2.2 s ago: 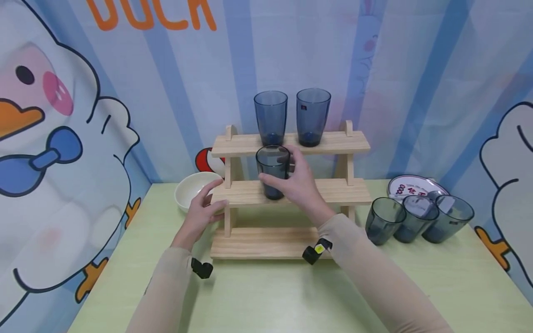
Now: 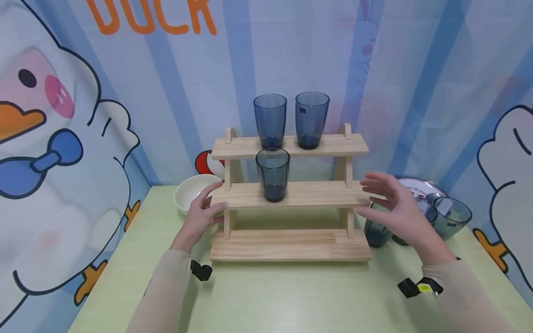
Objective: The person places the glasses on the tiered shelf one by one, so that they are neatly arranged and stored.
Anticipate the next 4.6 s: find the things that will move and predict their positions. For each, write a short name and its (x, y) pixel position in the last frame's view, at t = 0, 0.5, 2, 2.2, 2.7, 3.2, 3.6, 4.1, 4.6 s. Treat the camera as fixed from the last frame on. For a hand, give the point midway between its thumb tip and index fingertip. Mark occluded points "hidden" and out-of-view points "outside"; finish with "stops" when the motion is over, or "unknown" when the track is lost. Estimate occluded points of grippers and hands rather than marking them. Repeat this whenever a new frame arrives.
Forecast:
smoky blue glass tumbler: (450, 218) (450, 218) (450, 218) (443, 218) (443, 219) (447, 222) (453, 223) (472, 213) (466, 201)
right hand: (354, 189) (394, 188) (435, 202) (431, 205) (429, 207) (433, 209) (441, 209) (464, 202) (456, 190)

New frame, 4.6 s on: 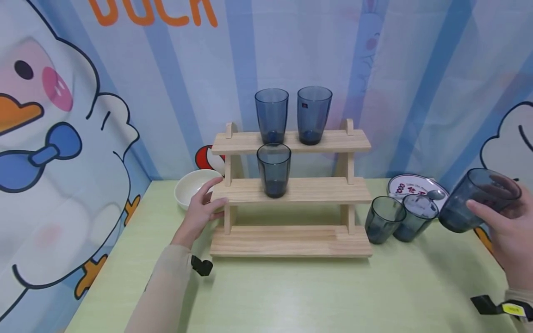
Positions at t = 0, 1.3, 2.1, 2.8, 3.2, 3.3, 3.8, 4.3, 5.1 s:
smoky blue glass tumbler: (478, 201) (383, 171) (338, 172) (322, 172) (319, 171) (318, 171) stops
right hand: (459, 187) (373, 160) (330, 161) (315, 160) (312, 159) (311, 159) (310, 158) (309, 157) (322, 163)

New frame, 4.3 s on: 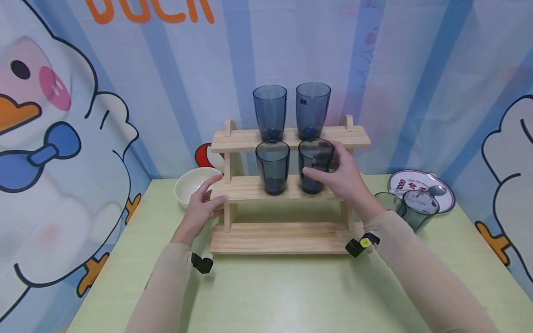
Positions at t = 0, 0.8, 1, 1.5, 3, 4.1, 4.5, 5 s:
smoky gray-green glass tumbler: (417, 212) (417, 212) (417, 212) (417, 212) (417, 212) (415, 215) (416, 217) (430, 220)
right hand: (308, 155) (321, 160) (329, 162) (362, 164) (406, 197) (405, 199) (406, 200) (419, 200)

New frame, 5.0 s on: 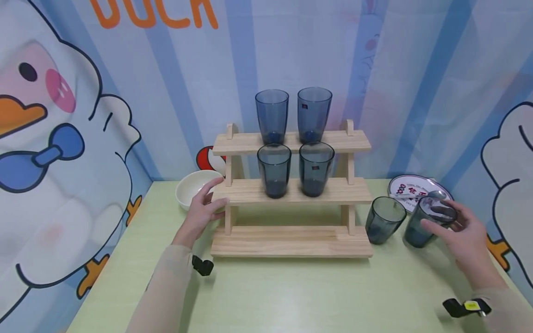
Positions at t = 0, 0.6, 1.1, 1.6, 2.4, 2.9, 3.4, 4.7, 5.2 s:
smoky gray-green glass tumbler: (430, 222) (449, 210) (439, 205) (410, 200) (357, 209) (338, 215) (320, 220) (288, 226) (281, 224)
right hand: (419, 204) (438, 195) (425, 188) (399, 184) (348, 192) (330, 200) (313, 205) (283, 213) (277, 212)

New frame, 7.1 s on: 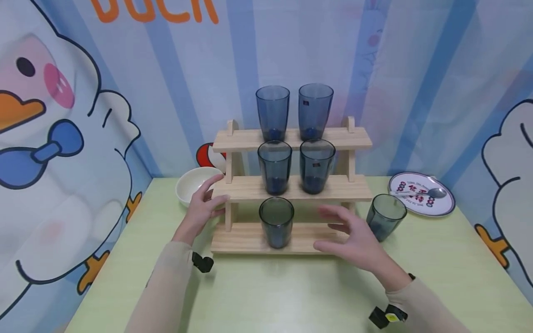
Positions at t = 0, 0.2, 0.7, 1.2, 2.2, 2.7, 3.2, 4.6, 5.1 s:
smoky gray-green glass tumbler: (386, 217) (386, 217) (386, 217) (386, 217) (387, 219) (389, 223) (404, 225) (351, 221) (336, 221)
right hand: (313, 219) (336, 218) (380, 203) (377, 202) (374, 204) (376, 208) (392, 209) (342, 208) (328, 208)

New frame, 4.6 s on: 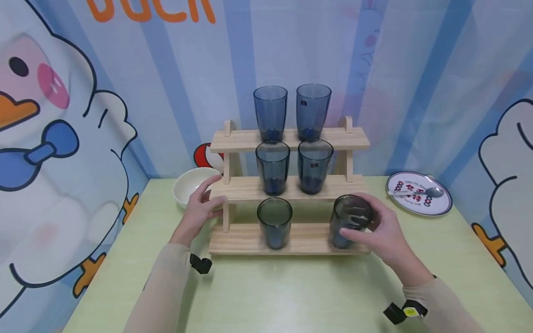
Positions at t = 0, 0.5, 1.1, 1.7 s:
smoky gray-green glass tumbler: (350, 221) (335, 222) (322, 222) hidden
right hand: (340, 208) (326, 209) (313, 209) unknown

